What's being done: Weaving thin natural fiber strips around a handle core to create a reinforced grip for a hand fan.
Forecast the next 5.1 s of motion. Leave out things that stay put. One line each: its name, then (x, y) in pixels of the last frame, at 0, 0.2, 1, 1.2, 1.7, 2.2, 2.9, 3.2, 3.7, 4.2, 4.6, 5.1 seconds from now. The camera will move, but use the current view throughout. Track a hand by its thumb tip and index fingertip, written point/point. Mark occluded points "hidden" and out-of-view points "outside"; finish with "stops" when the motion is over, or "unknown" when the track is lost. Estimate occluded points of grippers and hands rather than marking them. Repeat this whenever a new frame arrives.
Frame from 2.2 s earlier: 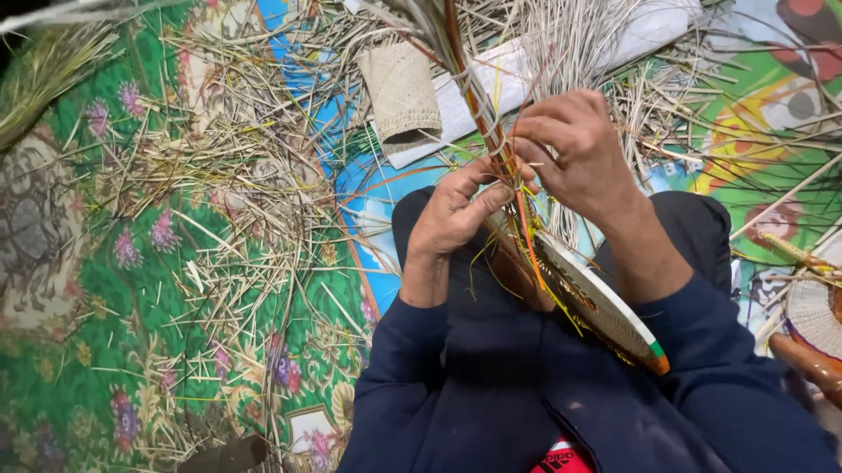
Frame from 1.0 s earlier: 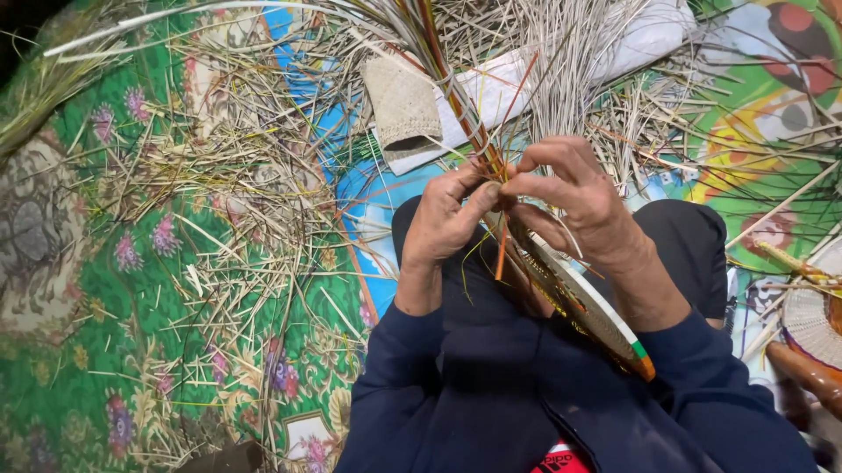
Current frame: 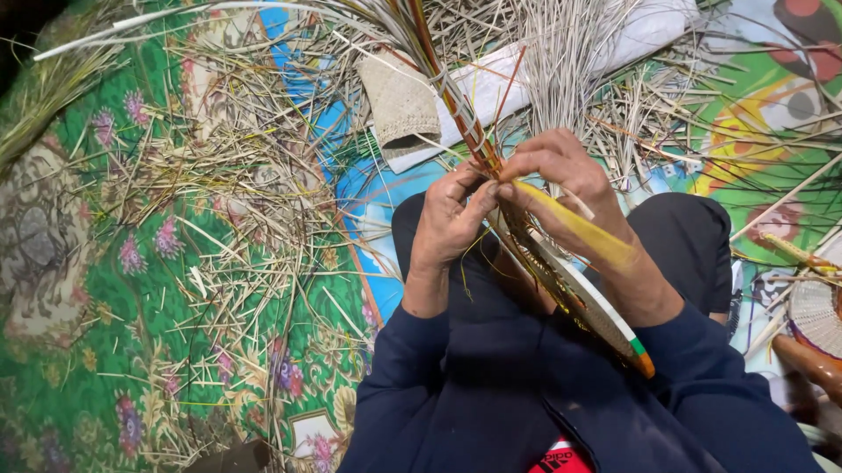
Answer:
round woven hand fan with fiber bundle handle: (525, 236) (530, 241) (523, 221) (521, 206) (530, 229) (533, 233) (525, 233) (525, 235) (527, 229) (532, 239) stops
left hand: (495, 186)/(500, 191) (499, 189)/(505, 188) (494, 154)/(501, 151) (472, 142)/(481, 103) (505, 181)/(517, 154) (514, 205)/(533, 187) (508, 185)/(508, 185) (509, 179)/(505, 190) (510, 173)/(511, 186) (518, 180)/(523, 197) (520, 186)/(522, 206) (522, 190)/(516, 205)
right hand: (500, 190)/(499, 177) (504, 209)/(495, 204) (523, 176)/(503, 138) (542, 162)/(534, 123) (551, 161)/(551, 153) (544, 136)/(541, 115) (510, 184)/(505, 149) (507, 191)/(503, 180) (544, 208)/(539, 206) (521, 195)/(520, 190) (522, 199)/(517, 198) (526, 171)/(521, 175)

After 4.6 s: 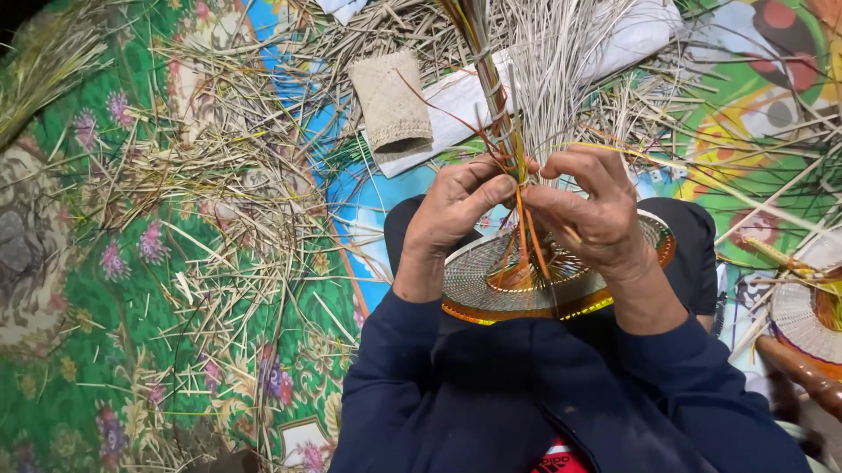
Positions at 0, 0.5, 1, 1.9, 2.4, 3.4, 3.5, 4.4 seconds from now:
round woven hand fan with fiber bundle handle: (531, 238) (532, 235) (535, 231) (528, 234) (533, 233) (527, 208) (527, 213) (534, 227)
left hand: (521, 183)/(521, 203) (522, 186)/(515, 202) (521, 182)/(520, 197) (523, 176)/(522, 185) (519, 175)/(516, 188) (481, 157)/(498, 140) (486, 166)/(505, 143) (505, 172)/(521, 160)
right hand: (521, 196)/(516, 195) (526, 168)/(521, 172) (527, 171)/(532, 157) (522, 197)/(515, 194) (525, 179)/(521, 182) (593, 202)/(586, 178) (599, 234)/(582, 208) (577, 263)/(567, 228)

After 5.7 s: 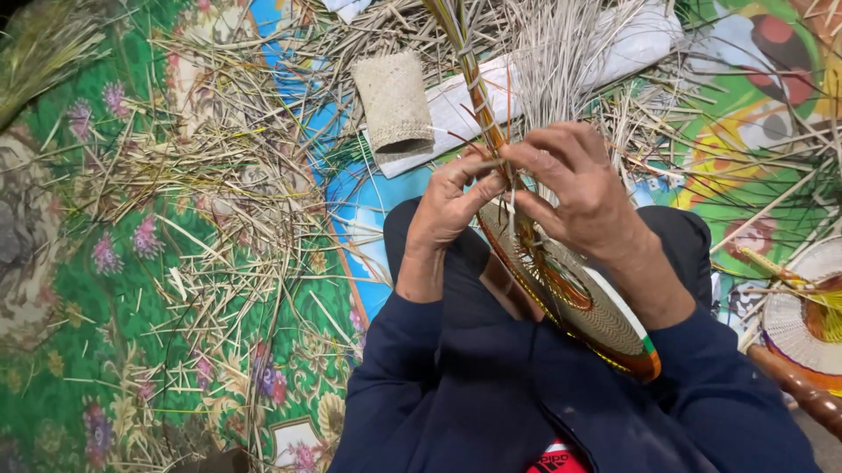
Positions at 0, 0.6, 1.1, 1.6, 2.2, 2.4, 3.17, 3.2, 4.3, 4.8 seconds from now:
round woven hand fan with fiber bundle handle: (529, 234) (526, 238) (524, 233) (523, 230) (526, 232) (526, 232) (519, 205) (520, 205) (529, 228) (527, 232)
left hand: (508, 182)/(509, 178) (508, 180)/(508, 185) (492, 186)/(496, 204) (505, 179)/(502, 202) (502, 175)/(511, 166) (498, 175)/(509, 174) (480, 152)/(486, 119) (480, 149)/(483, 111) (510, 186)/(511, 187) (507, 166)/(508, 184)
right hand: (503, 188)/(500, 150) (516, 226)/(496, 224) (498, 176)/(495, 168) (507, 167)/(500, 155) (517, 201)/(510, 194) (512, 194)/(514, 195) (572, 175)/(550, 157) (568, 170)/(552, 148) (528, 163)/(527, 149) (498, 220)/(501, 223)

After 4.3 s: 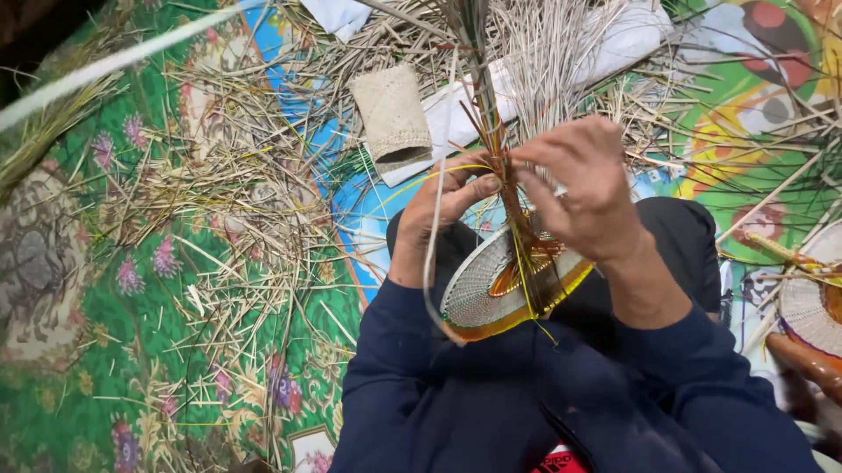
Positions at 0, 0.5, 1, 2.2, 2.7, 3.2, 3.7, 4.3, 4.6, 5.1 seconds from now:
left hand: (501, 192)/(504, 192) (495, 172)/(499, 190) (498, 172)/(495, 191) (503, 181)/(504, 203) (510, 185)/(512, 166) (499, 183)/(511, 150) (497, 189)/(509, 187) (497, 186)/(500, 180) (494, 183)/(495, 196) (496, 187)/(503, 190)
right hand: (514, 169)/(513, 155) (489, 225)/(494, 227) (508, 212)/(516, 181) (500, 198)/(491, 199) (505, 151)/(501, 151) (571, 190)/(559, 146) (502, 155)/(508, 146) (491, 185)/(492, 175) (495, 196)/(496, 192) (495, 162)/(488, 169)

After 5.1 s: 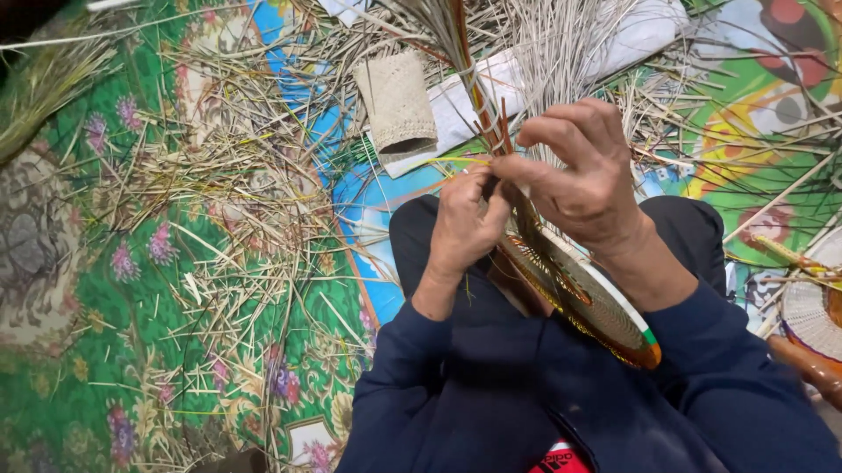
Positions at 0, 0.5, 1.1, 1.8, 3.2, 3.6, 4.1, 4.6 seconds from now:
round woven hand fan with fiber bundle handle: (529, 234) (526, 235) (527, 236) (514, 207) (514, 230) (511, 233) (517, 232) (527, 235)
left hand: (503, 183)/(510, 186) (503, 172)/(480, 205) (496, 184)/(495, 214) (472, 157)/(487, 145) (494, 174)/(493, 168) (496, 176)/(486, 193) (489, 170)/(487, 187) (498, 174)/(514, 161)
right hand: (504, 158)/(496, 165) (499, 191)/(497, 179) (522, 204)/(517, 189) (543, 203)/(514, 187) (488, 174)/(491, 155) (493, 208)/(499, 201) (488, 161)/(486, 162) (522, 196)/(526, 161)

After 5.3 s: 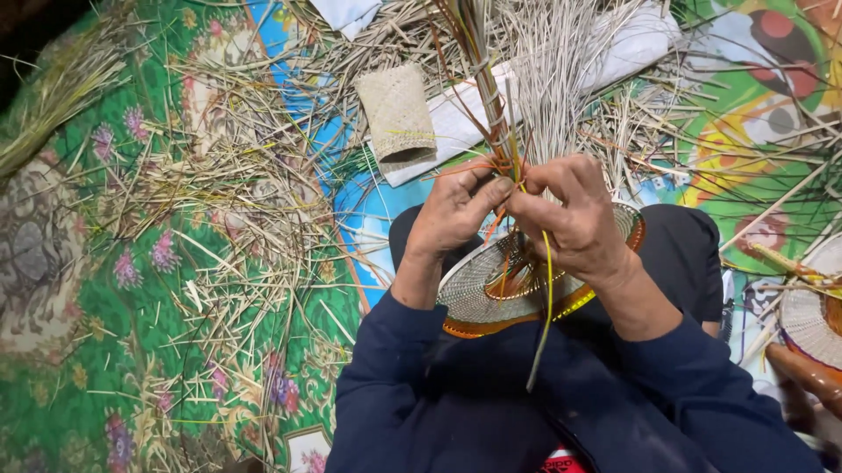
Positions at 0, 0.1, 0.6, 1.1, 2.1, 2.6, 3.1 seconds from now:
left hand: (516, 181)/(509, 199) (513, 182)/(509, 208) (519, 178)/(507, 195) (504, 181)/(520, 145) (490, 195)/(495, 188) (501, 189)/(497, 210) (495, 192)/(493, 220)
right hand: (504, 203)/(506, 205) (506, 201)/(511, 204) (541, 164)/(518, 151) (607, 189)/(597, 148) (525, 195)/(527, 170) (495, 213)/(485, 199) (507, 197)/(492, 200)

